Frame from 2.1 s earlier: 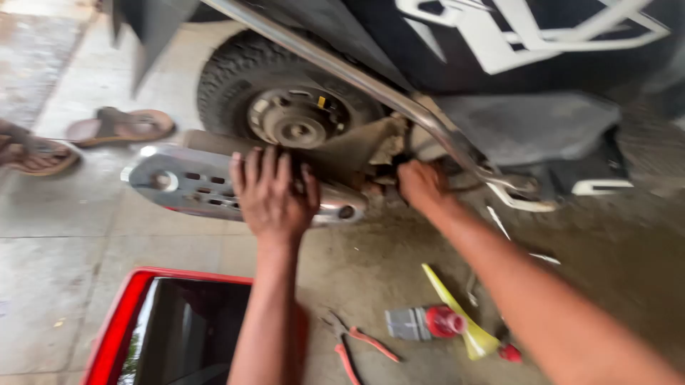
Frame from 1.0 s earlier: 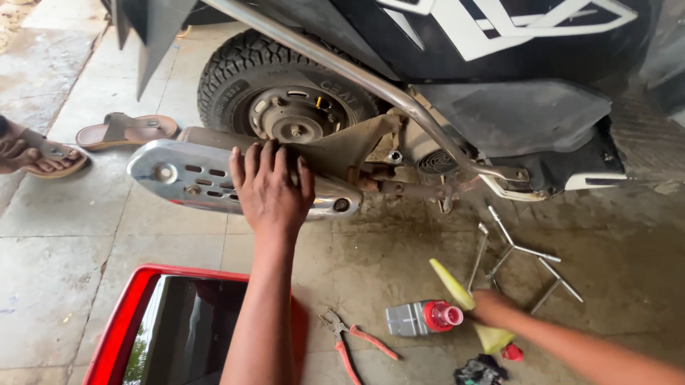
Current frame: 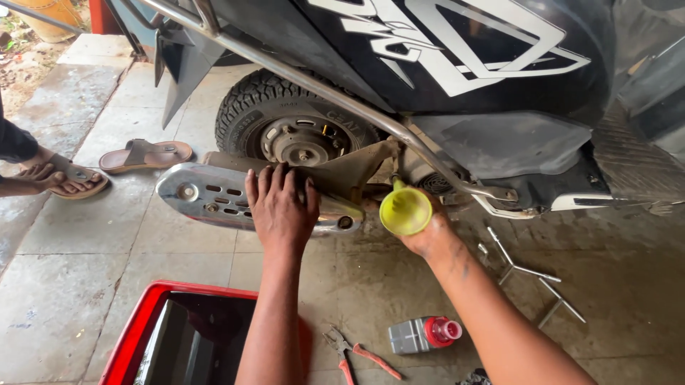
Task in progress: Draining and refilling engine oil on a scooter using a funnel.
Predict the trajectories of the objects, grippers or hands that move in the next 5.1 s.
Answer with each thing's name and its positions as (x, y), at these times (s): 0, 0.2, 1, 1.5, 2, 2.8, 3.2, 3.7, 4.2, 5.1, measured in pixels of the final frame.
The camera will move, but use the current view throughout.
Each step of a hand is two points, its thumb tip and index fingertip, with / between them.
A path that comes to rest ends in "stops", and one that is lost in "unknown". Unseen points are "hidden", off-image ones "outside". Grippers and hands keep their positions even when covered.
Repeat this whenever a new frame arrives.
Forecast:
yellow plastic funnel: (405, 209) (398, 195) (384, 222) (393, 201) (395, 201) (404, 196) (401, 197) (403, 193) (404, 192) (400, 188)
Motul engine oil bottle: (422, 335) (422, 335) (422, 335) (420, 336) (429, 337) (383, 315) (375, 310) (373, 300) (368, 296) (369, 291)
left hand: (308, 181)/(295, 172) (316, 180)/(300, 168) (373, 209)/(364, 191) (379, 189)/(373, 183) (374, 193)/(374, 187) (375, 193)/(375, 185) (374, 192)/(375, 183) (373, 187)/(372, 184) (375, 186)/(372, 185) (366, 182)/(366, 182)
right hand: (415, 184)/(404, 183) (406, 177)/(392, 176) (454, 283)/(443, 267) (430, 361)/(426, 317) (438, 360)/(432, 314) (389, 302)/(393, 292) (381, 295)/(385, 288) (382, 282)/(386, 281) (376, 279)/(381, 279) (371, 276)/(379, 275)

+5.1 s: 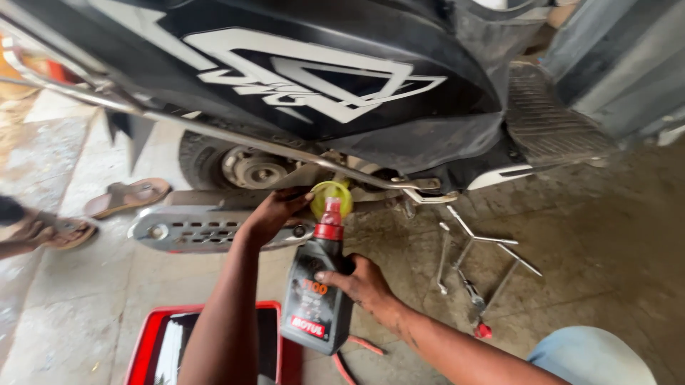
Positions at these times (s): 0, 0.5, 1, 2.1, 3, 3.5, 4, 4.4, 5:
Motul engine oil bottle: (319, 291) (313, 291) (308, 291) (301, 288) stops
right hand: (322, 277)/(336, 273) (321, 273)/(331, 276) (320, 268)/(319, 278) (317, 263)/(313, 277) stops

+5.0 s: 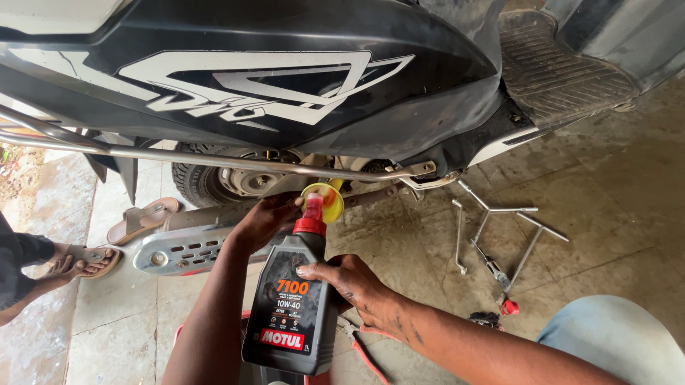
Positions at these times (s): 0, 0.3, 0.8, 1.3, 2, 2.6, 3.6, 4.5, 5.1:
yellow plastic funnel: (324, 200) (324, 200) (324, 200) (324, 201) (325, 202) (322, 202) (321, 203) (309, 202) (311, 204)
Motul engine oil bottle: (291, 298) (291, 298) (291, 298) (290, 298) (303, 292) (318, 280) (319, 276) (343, 303) (326, 309)
left hand: (300, 200)/(308, 199) (300, 200)/(309, 198) (300, 200)/(309, 199) (300, 200)/(309, 198) (298, 202)/(308, 196) (295, 206)/(304, 198) (292, 208)/(299, 206) (288, 206)/(282, 204) (289, 206)/(284, 205)
right hand: (304, 270)/(306, 285) (304, 271)/(306, 285) (304, 270)/(305, 283) (304, 270)/(303, 284) (305, 273)/(314, 279) (312, 279)/(332, 258) (313, 286)/(332, 255) (340, 310)/(358, 280) (321, 311)/(340, 284)

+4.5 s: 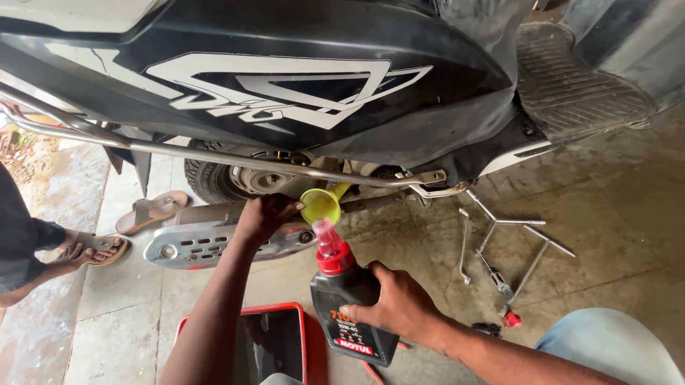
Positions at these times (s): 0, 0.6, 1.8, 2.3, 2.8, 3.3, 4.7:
Motul engine oil bottle: (351, 307) (334, 311) (316, 303) (311, 302) (306, 302) stops
right hand: (348, 314)/(367, 285) (329, 313)/(348, 287) (316, 284)/(330, 286) (317, 280)/(323, 292) (315, 277)/(315, 287) stops

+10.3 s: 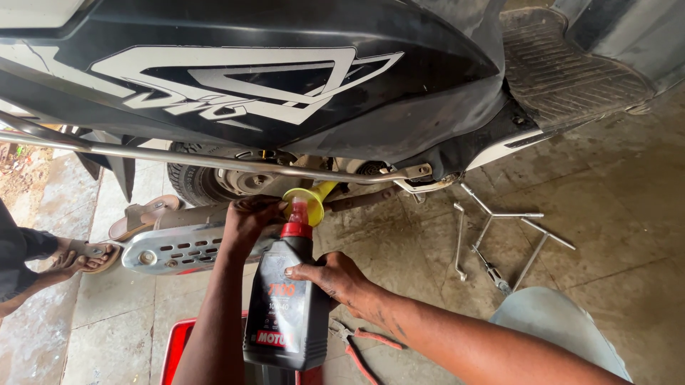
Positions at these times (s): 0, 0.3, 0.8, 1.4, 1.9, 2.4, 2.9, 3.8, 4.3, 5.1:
Motul engine oil bottle: (288, 296) (288, 296) (300, 290) (304, 289) (303, 291) (298, 299) (291, 299) (286, 295) stops
left hand: (282, 206)/(281, 198) (279, 208)/(279, 194) (276, 207)/(279, 196) (274, 218)/(277, 207) (270, 203)/(275, 196) (272, 194)/(275, 187) stops
right hand: (291, 275)/(296, 284) (292, 275)/(298, 285) (292, 288)/(316, 271) (294, 287)/(319, 268) (295, 288)/(319, 268) (293, 286)/(315, 280) (291, 275)/(312, 280) (290, 271)/(306, 286) (290, 268)/(301, 284) (291, 266)/(296, 281)

